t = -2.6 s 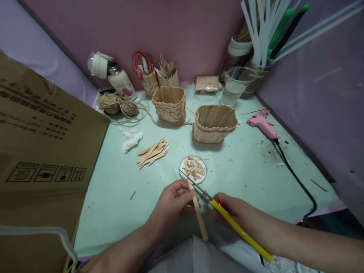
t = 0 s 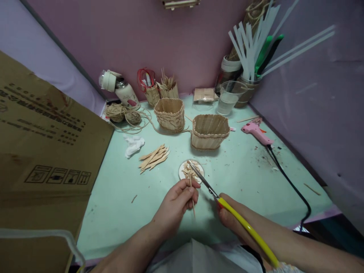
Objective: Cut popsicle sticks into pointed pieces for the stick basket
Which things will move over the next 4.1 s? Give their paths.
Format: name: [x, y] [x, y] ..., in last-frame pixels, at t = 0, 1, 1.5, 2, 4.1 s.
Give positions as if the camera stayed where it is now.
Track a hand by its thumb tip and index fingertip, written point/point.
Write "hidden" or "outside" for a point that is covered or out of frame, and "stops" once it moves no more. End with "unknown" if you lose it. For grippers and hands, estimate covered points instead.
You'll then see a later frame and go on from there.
yellow and red handled scissors: [220, 200] hidden hidden [209, 202] hidden
left hand: [195, 185]/[199, 187] [198, 184]/[194, 191] [201, 185]/[197, 195] [197, 184]/[195, 195] [151, 122]/[150, 126]

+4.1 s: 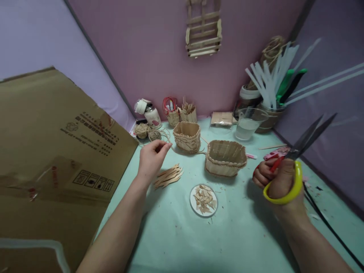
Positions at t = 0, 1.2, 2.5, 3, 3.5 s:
yellow and red handled scissors: hidden [276, 162] [244, 210] [234, 217] [231, 238]
wooden popsicle stick: hidden [187, 125] [215, 215] [208, 204] [203, 224]
left hand: [170, 143]/[169, 147] [178, 119]/[177, 121] [203, 187]/[199, 196] [211, 198]/[207, 197] [207, 202]/[203, 209]

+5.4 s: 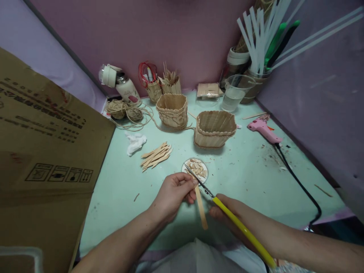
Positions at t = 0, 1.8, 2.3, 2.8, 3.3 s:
yellow and red handled scissors: [215, 199] hidden [223, 205] [221, 203] hidden
wooden popsicle stick: [201, 207] [200, 195] [202, 200] [203, 201] [201, 203]
left hand: [201, 180]/[197, 184] [207, 182]/[200, 187] stops

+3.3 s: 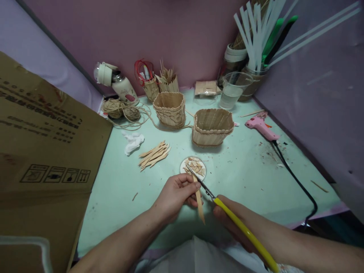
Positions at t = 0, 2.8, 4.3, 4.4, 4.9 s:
yellow and red handled scissors: hidden [268, 112] hidden [236, 161] [218, 181]
wooden popsicle stick: hidden hidden [197, 161] [206, 175] [197, 172]
left hand: [205, 182]/[198, 187] [178, 103]/[177, 100] [180, 137]/[177, 134] [190, 151]/[186, 147] [198, 161]/[196, 164]

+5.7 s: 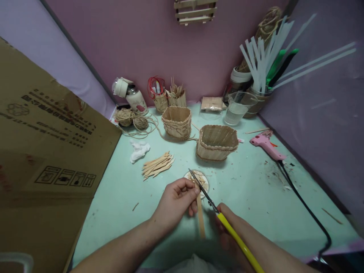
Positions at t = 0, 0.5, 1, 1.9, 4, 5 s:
yellow and red handled scissors: [218, 213] [216, 214] [217, 215] [217, 215] [227, 215] [228, 216]
wooden popsicle stick: [200, 212] [201, 214] [202, 218] [204, 223] [202, 207] [199, 210]
left hand: [203, 187]/[198, 194] [203, 188]/[197, 196] [204, 189]/[198, 198] [206, 195]/[201, 203] [205, 193]/[201, 194] [207, 197]/[203, 201]

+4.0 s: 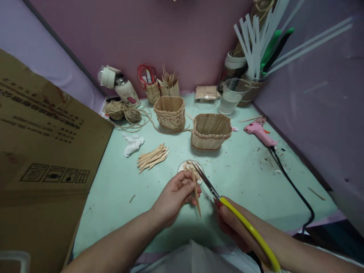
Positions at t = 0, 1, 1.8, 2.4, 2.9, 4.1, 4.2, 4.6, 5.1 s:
yellow and red handled scissors: [220, 199] [222, 200] [216, 203] [211, 202] [211, 202] [276, 180] [273, 180] [258, 177] [251, 173]
wooden popsicle stick: [196, 194] [194, 197] [197, 201] [197, 205] [197, 206] [151, 161] [141, 149] hidden hidden
left hand: [199, 181]/[196, 182] [201, 185]/[198, 188] [200, 183]/[197, 191] [199, 186]/[196, 193] [199, 188]/[196, 195] [153, 152]/[154, 153] [144, 147]/[146, 147] [147, 154]/[154, 150] [147, 163]/[154, 155]
right hand: [216, 204]/[225, 225] [218, 206]/[227, 225] [210, 218]/[222, 228] [204, 213]/[216, 226] [202, 209]/[218, 220] [248, 180]/[260, 187] [248, 182]/[262, 186] [243, 180]/[259, 187] [242, 175]/[249, 178]

